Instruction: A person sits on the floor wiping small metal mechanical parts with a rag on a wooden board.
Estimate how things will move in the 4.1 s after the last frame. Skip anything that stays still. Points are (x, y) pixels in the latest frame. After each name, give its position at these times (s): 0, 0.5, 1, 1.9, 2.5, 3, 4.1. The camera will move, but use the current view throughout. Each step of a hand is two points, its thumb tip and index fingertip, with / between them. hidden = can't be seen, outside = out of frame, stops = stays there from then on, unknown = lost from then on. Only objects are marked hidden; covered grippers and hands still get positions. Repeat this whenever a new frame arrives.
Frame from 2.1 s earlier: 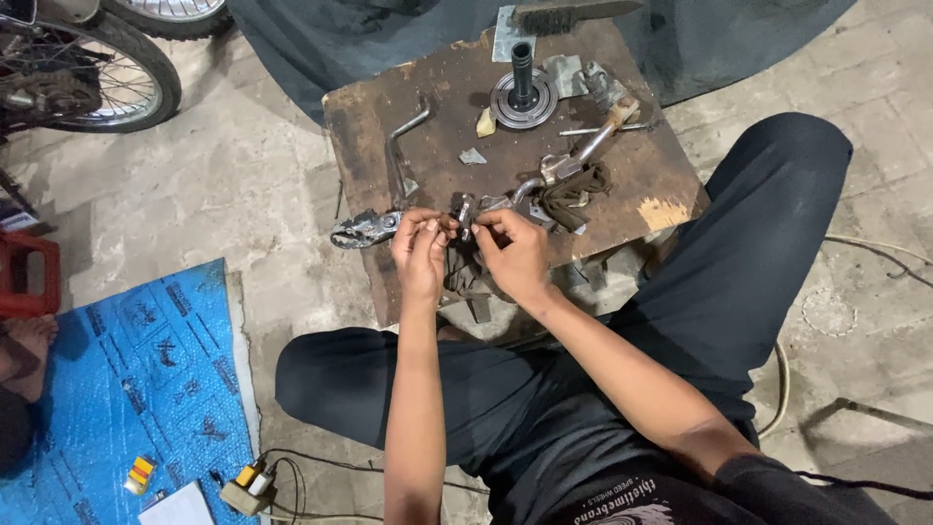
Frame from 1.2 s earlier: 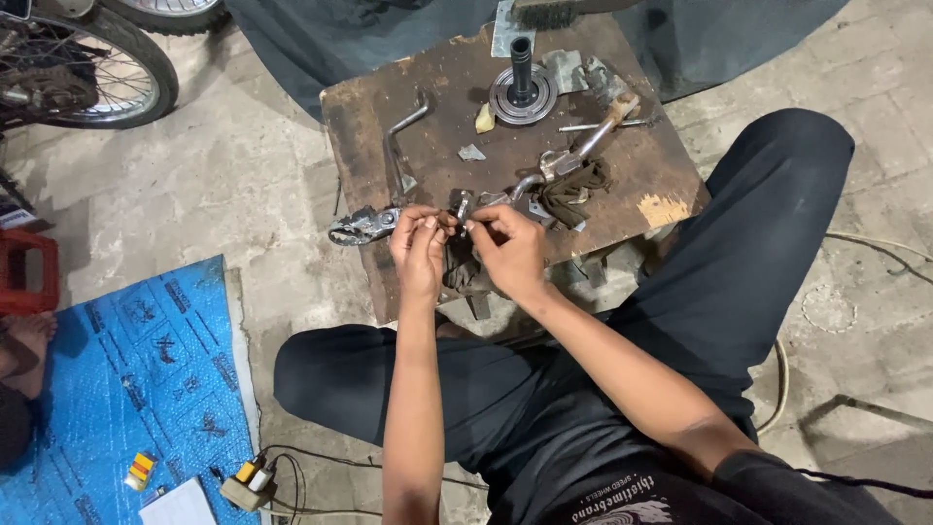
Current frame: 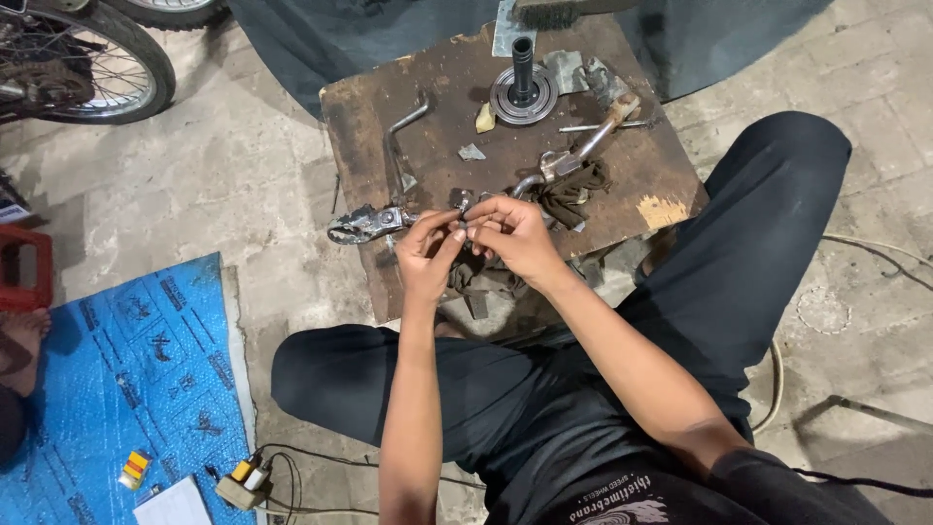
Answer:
small scrap of sandpaper: (465, 225) (466, 225) (467, 230) (482, 209) (472, 206) (474, 210) (477, 212)
right hand: (471, 234)/(468, 217) (473, 227)/(468, 215) (471, 239)/(466, 225) (486, 211)/(485, 201) (475, 208)/(467, 198) (479, 211)/(469, 203) (480, 215)/(470, 210)

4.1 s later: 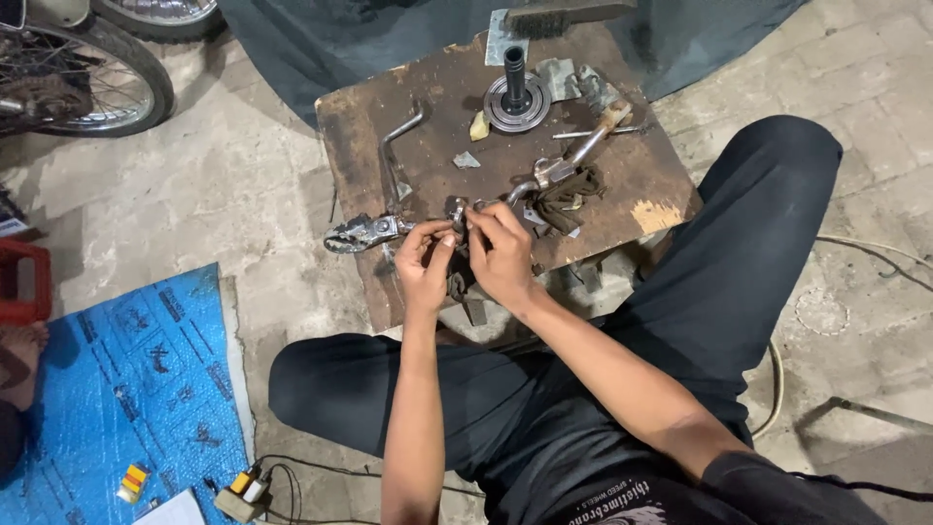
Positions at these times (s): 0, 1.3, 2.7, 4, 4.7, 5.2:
left hand: (451, 235)/(451, 226) (452, 236)/(453, 226) (449, 235)/(449, 226) (543, 283)/(527, 284) (553, 293)/(534, 269) (547, 291)/(535, 272)
right hand: (472, 220)/(461, 215) (469, 209)/(457, 206) (471, 222)/(461, 217) (463, 231)/(468, 227) (478, 239)/(474, 228) (478, 235)/(474, 224)

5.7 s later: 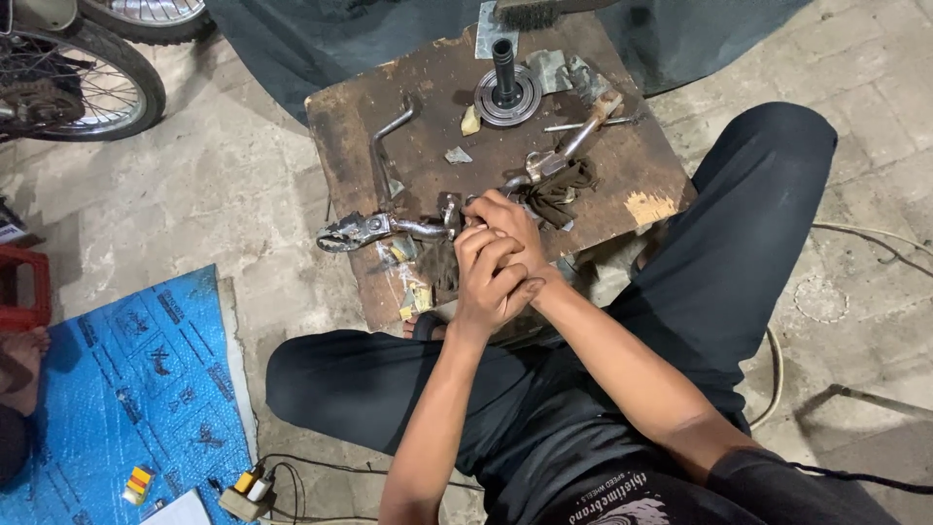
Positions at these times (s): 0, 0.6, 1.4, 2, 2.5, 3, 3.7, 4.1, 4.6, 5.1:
left hand: (548, 282)/(525, 273) (548, 287)/(540, 263) (548, 277)/(521, 275) (548, 278)/(528, 271) (546, 272)/(527, 271) (419, 221)/(425, 205) (386, 202)/(440, 169) (409, 204)/(438, 171) (417, 207)/(439, 175) (417, 206)/(440, 177)
right hand: (475, 231)/(470, 222) (473, 229)/(469, 219) (473, 230)/(471, 221) (475, 229)/(469, 220) (473, 233)/(468, 217) (471, 221)/(465, 216) (471, 219)/(459, 216) (471, 216)/(460, 216) (474, 210)/(459, 196) (469, 219)/(457, 210)

